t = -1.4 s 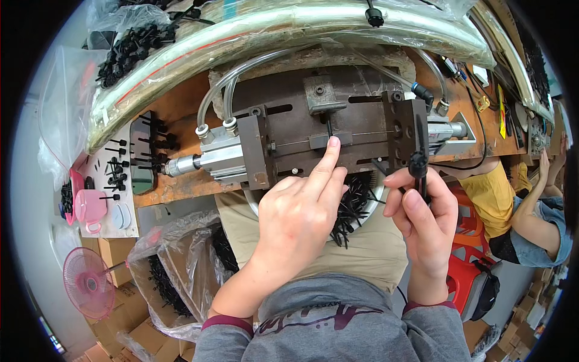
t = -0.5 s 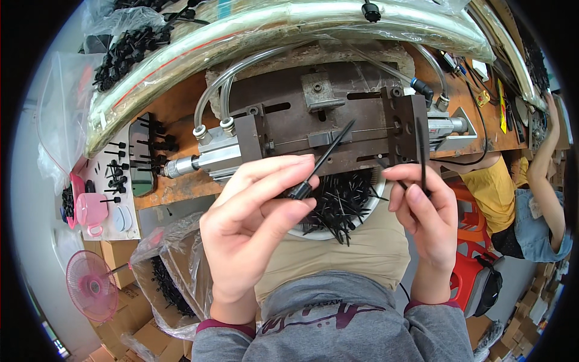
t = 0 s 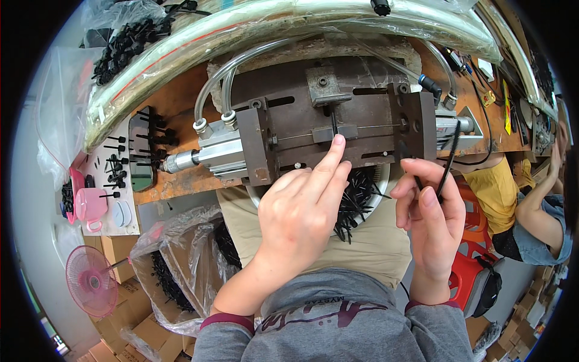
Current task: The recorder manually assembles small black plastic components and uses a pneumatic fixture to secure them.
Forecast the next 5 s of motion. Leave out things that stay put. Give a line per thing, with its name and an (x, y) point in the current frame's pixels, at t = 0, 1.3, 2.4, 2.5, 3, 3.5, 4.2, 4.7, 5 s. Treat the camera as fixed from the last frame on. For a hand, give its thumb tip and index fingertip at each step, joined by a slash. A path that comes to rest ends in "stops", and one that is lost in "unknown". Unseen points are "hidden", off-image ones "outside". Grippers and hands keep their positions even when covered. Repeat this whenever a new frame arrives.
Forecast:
black plastic applicator wand: (417, 181) (373, 180) (336, 133) (337, 145) hidden hidden hidden hidden hidden
black plastic applicator wand: (447, 169) (409, 173) (430, 194) (409, 195) (333, 132) (337, 121) hidden hidden hidden
black plastic applicator wand: (380, 6) (380, 6) (380, 6) (380, 6) (380, 6) (388, 59) (342, 213) (346, 203) (341, 209)
left hand: (338, 188)/(341, 168) (372, 229)/(386, 205) (345, 206)/(350, 181) (362, 231)/(371, 207) (336, 199)/(337, 182) (340, 186)/(339, 170) (317, 163)/(344, 166) (340, 195)/(353, 195) (336, 206)/(351, 210)
right hand: (425, 190)/(402, 159) (405, 187)/(364, 171) (426, 197)/(405, 180) (406, 195)/(388, 179) (407, 54)/(418, 14) (378, 109)/(392, 82) (342, 258)/(350, 241) (343, 254)/(349, 236) (344, 255)/(343, 247)

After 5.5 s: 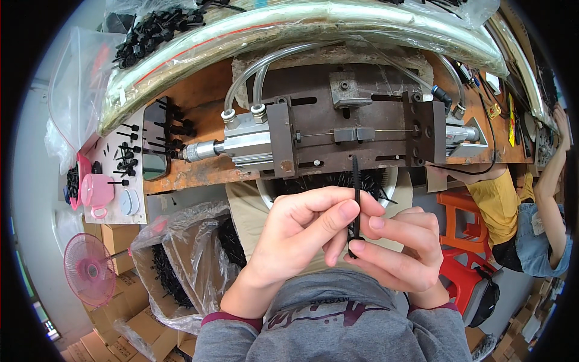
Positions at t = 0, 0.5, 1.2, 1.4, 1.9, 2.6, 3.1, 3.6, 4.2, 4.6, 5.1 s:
black plastic applicator wand: (356, 208) (356, 203) (350, 220) (353, 221) (352, 219) (353, 217) (349, 218) (310, 199) (195, 214) (29, 130) hidden
small black applicator tip: hidden hidden hidden hidden hidden hidden hidden (377, 176) (244, 178) (147, 174) (109, 174)
left hand: (350, 199)/(370, 209) (353, 206)/(365, 207) (343, 233)/(358, 223) (344, 238)/(358, 227) (345, 240)/(356, 223) (346, 235)/(357, 221) (345, 234)/(353, 222) (324, 216)/(331, 201) (237, 202)/(226, 188) (33, 123)/(40, 116) (114, 177)/(111, 170)
right hand: (356, 250)/(355, 242) (349, 249)/(354, 236) (365, 177)/(348, 174) (375, 170)/(352, 171) (379, 168)/(351, 173) (374, 172)/(351, 173) (366, 181)/(343, 180) (393, 166)/(375, 153) (278, 190)/(264, 167) (333, 212)/(323, 189) (366, 205)/(356, 180)

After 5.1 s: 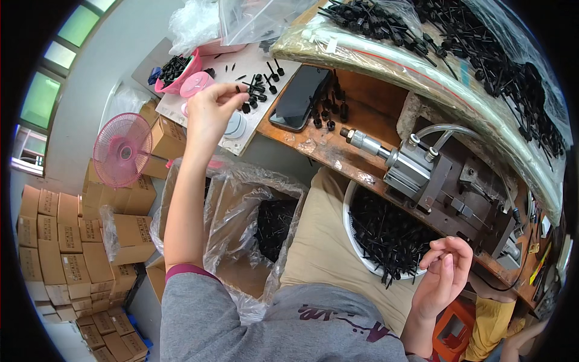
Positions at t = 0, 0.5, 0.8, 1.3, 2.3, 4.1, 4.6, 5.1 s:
small black applicator tip: (241, 88) (250, 99) hidden hidden hidden hidden hidden hidden
black plastic applicator wand: hidden hidden hidden hidden hidden (523, 131) (521, 178) (465, 201)
left hand: (244, 94)/(244, 87) (250, 104)/(245, 97) (253, 102)/(250, 84) (348, 212)/(367, 202) (401, 263)/(427, 256) (519, 135)/(511, 116) (514, 184)/(523, 168) (438, 250)/(454, 235)
right hand: (448, 257)/(449, 237) (438, 271)/(443, 247) (500, 258)/(508, 241) (531, 112)/(532, 108) (515, 116)/(517, 112) unknown

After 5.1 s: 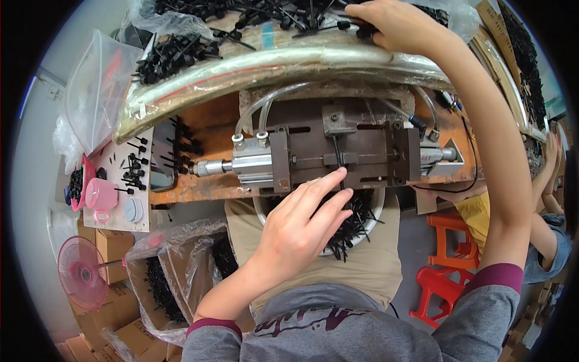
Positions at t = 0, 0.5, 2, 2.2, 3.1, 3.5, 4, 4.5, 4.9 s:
black plastic applicator wand: hidden hidden (394, 191) (392, 194) (342, 156) (341, 151) (344, 187) hidden hidden
black plastic applicator wand: hidden hidden (412, 208) (418, 204) (406, 199) (410, 204) (366, 191) (342, 151) (342, 152)
black plastic applicator wand: hidden hidden (420, 236) (428, 229) (434, 227) (421, 242) (396, 254) (420, 218) (421, 211)
left hand: (342, 214)/(345, 193) (344, 202)/(345, 189) (343, 209)/(346, 190) (342, 206)/(345, 188) (340, 211)/(344, 192) (342, 206)/(345, 188) (362, 237)/(366, 213) (344, 204)/(346, 187) (348, 208)/(350, 190)
right hand: (379, 35)/(360, 21) (391, 27)/(380, 12) (383, 199)/(388, 184) (392, 200)/(390, 188) (393, 198)/(384, 181) (398, 201)/(396, 177) (378, 209)/(378, 185) (436, 204)/(390, 236) (415, 206)/(380, 187)

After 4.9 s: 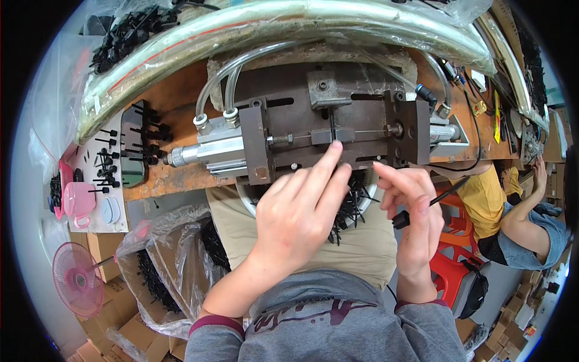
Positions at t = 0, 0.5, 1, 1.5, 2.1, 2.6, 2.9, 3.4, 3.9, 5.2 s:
black plastic applicator wand: (431, 203) (329, 144) (332, 126) (332, 123) hidden hidden hidden hidden hidden hidden
black plastic applicator wand: hidden hidden hidden hidden (356, 152) (347, 166) (353, 154) (335, 145) (332, 126) hidden
black plastic applicator wand: hidden hidden hidden hidden (361, 157) (358, 179) (365, 173) (389, 179) (405, 181) (383, 199)
black plastic applicator wand: hidden hidden hidden hidden (404, 108) (385, 161) (392, 158) (415, 160) (429, 163) (420, 173)
black plastic applicator wand: hidden hidden hidden hidden (445, 104) (406, 157) (407, 162) (428, 165) (440, 171) (430, 183)
left hand: (341, 194)/(343, 174) (341, 210)/(348, 182) (336, 189)/(335, 172) (336, 187)/(334, 171) (351, 212)/(321, 136) (333, 216)/(348, 190) (330, 210)/(351, 186) (331, 205)/(341, 182) (335, 190)/(337, 171) (355, 260)/(364, 241)
right hand: (424, 197)/(381, 171) (431, 57)/(424, 38) outside outside (422, 78)/(402, 74) (387, 147)/(374, 146) (383, 159)/(374, 148) (397, 170)/(384, 140) (413, 176)/(395, 150) (396, 177)/(379, 177)

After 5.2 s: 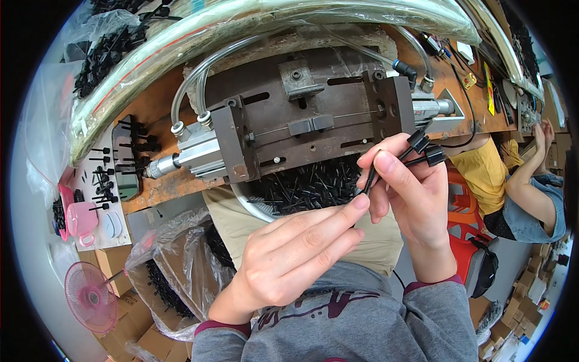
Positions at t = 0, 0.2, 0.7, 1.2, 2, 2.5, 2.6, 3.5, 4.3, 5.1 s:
black plastic applicator wand: (369, 183) (368, 184) (312, 120) (310, 115) hidden hidden hidden hidden hidden hidden
black plastic applicator wand: (404, 152) (403, 153) (428, 161) (396, 189) (311, 113) (310, 112) (312, 119) hidden hidden hidden
black plastic applicator wand: (417, 161) (415, 162) (437, 173) (424, 214) (398, 185) (359, 164) (357, 160) (313, 113) (312, 112) (332, 204)
left hand: (349, 248)/(354, 228) (347, 248)/(352, 228) (323, 183)/(320, 166) (331, 191)/(327, 165) (324, 177)/(321, 158) (323, 177)/(320, 160) (324, 185)/(322, 168) (327, 229)/(321, 221) (331, 232)/(325, 226) (328, 216)/(329, 200)
right hand: (378, 158)/(362, 160) (377, 160)/(360, 160) (403, 167)/(412, 138) (381, 186)/(394, 177) (349, 232)/(398, 178) (351, 208)/(360, 187) (349, 207)/(358, 186) (322, 176)/(326, 163) (324, 175)/(328, 163) (332, 261)/(340, 231)

